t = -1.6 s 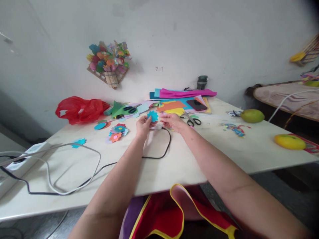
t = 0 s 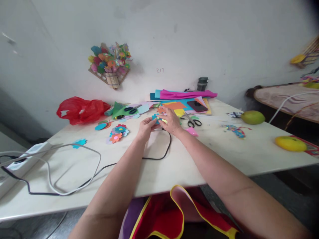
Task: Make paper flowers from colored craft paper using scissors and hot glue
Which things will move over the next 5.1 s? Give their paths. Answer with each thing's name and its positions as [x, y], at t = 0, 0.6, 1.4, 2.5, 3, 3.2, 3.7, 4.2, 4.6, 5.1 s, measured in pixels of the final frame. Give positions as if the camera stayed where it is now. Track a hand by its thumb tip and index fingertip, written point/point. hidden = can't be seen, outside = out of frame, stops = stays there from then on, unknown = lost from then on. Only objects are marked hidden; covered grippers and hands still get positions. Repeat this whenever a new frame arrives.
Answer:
blue paper flower: [156, 119] [155, 116] [144, 114] [141, 119] [145, 121] stops
white hot glue gun: [157, 128] [157, 128] [149, 127] [156, 119] [160, 115] [161, 116] [160, 116] stops
tiny yellow paper circle: [159, 119] [157, 126] [155, 136] stops
left hand: [158, 120]/[157, 119] [154, 117]/[154, 118] [145, 113]/[144, 116] [141, 120]/[140, 122] [144, 123]/[142, 124] [144, 123]/[140, 123] [143, 122]/[142, 124] stops
right hand: [159, 121]/[156, 116] [159, 117]/[158, 117] [155, 131]/[153, 130] unknown

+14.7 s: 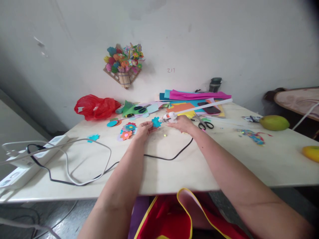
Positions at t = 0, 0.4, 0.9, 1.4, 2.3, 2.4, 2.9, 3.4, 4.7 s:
blue paper flower: [157, 122] [156, 122] [157, 122] [156, 123] [159, 122] [159, 120] [170, 127] [170, 127] [165, 121]
white hot glue gun: [170, 118] [170, 118] [170, 117] [170, 118] [172, 112] [170, 111] [169, 108] [168, 107] [172, 110]
left hand: [154, 123]/[153, 123] [154, 123]/[153, 123] [154, 123]/[154, 123] [154, 124]/[153, 123] [156, 123]/[155, 120] [157, 123]/[157, 122] [167, 123]/[168, 127] [167, 121]/[169, 126] [164, 125]/[159, 122]
right hand: [167, 125]/[172, 126] [166, 125]/[170, 125] [166, 124]/[171, 125] [166, 125]/[170, 125] [172, 117]/[174, 115] [172, 118]/[174, 113] [173, 115]/[174, 107] [172, 113]/[173, 105] [167, 118]/[168, 115]

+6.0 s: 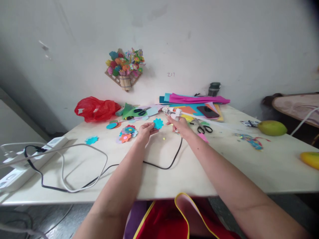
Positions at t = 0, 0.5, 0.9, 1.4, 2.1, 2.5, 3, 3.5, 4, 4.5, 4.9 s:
blue paper flower: [158, 123] [154, 123] [155, 123] [156, 124] [155, 123] [155, 124] [155, 124] [156, 124] [155, 123] [149, 120] [144, 117]
white hot glue gun: [173, 113] [173, 116] [170, 118] [169, 120] [169, 119] [170, 119] [169, 120] [169, 119] [169, 120] [170, 117] [159, 123]
left hand: [156, 123]/[155, 124] [153, 122]/[151, 122] [154, 123]/[153, 124] [154, 123]/[154, 124] [153, 123]/[153, 124] [154, 123]/[153, 124] [154, 123]/[153, 124] [154, 124]/[154, 125] [153, 123]/[153, 124] [148, 120]/[147, 121] [142, 117]/[141, 119]
right hand: [167, 118]/[168, 120] [167, 122]/[172, 126] [165, 125]/[171, 128] [165, 127]/[170, 129] [165, 126]/[171, 129] [166, 126]/[172, 129] [164, 127]/[171, 130] [165, 126]/[172, 129] [165, 126]/[171, 129] [167, 123]/[169, 121] [161, 127]/[162, 123]

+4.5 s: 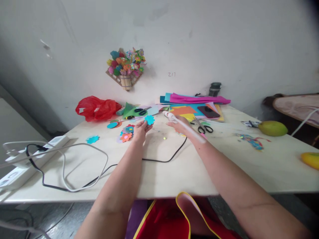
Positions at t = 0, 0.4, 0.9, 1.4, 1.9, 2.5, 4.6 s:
blue paper flower: [150, 120] [144, 117] [152, 120] [153, 120] [160, 124] [163, 126] [164, 126]
white hot glue gun: [170, 117] [160, 123] [160, 132] stops
tiny yellow paper circle: [164, 139] [164, 139] [164, 139] [164, 139] [166, 125] hidden [166, 126]
left hand: [148, 120]/[148, 121] [142, 117]/[141, 119] [150, 120]/[149, 122] [151, 121]/[150, 123] [158, 125]/[157, 124] [162, 126]/[162, 125] [163, 126]/[161, 125]
right hand: [167, 124]/[170, 121] [162, 127]/[162, 123] [162, 131]/[163, 133] [164, 138]/[165, 140] [165, 126]/[164, 125] [165, 124]/[163, 124] [163, 125]/[166, 128]

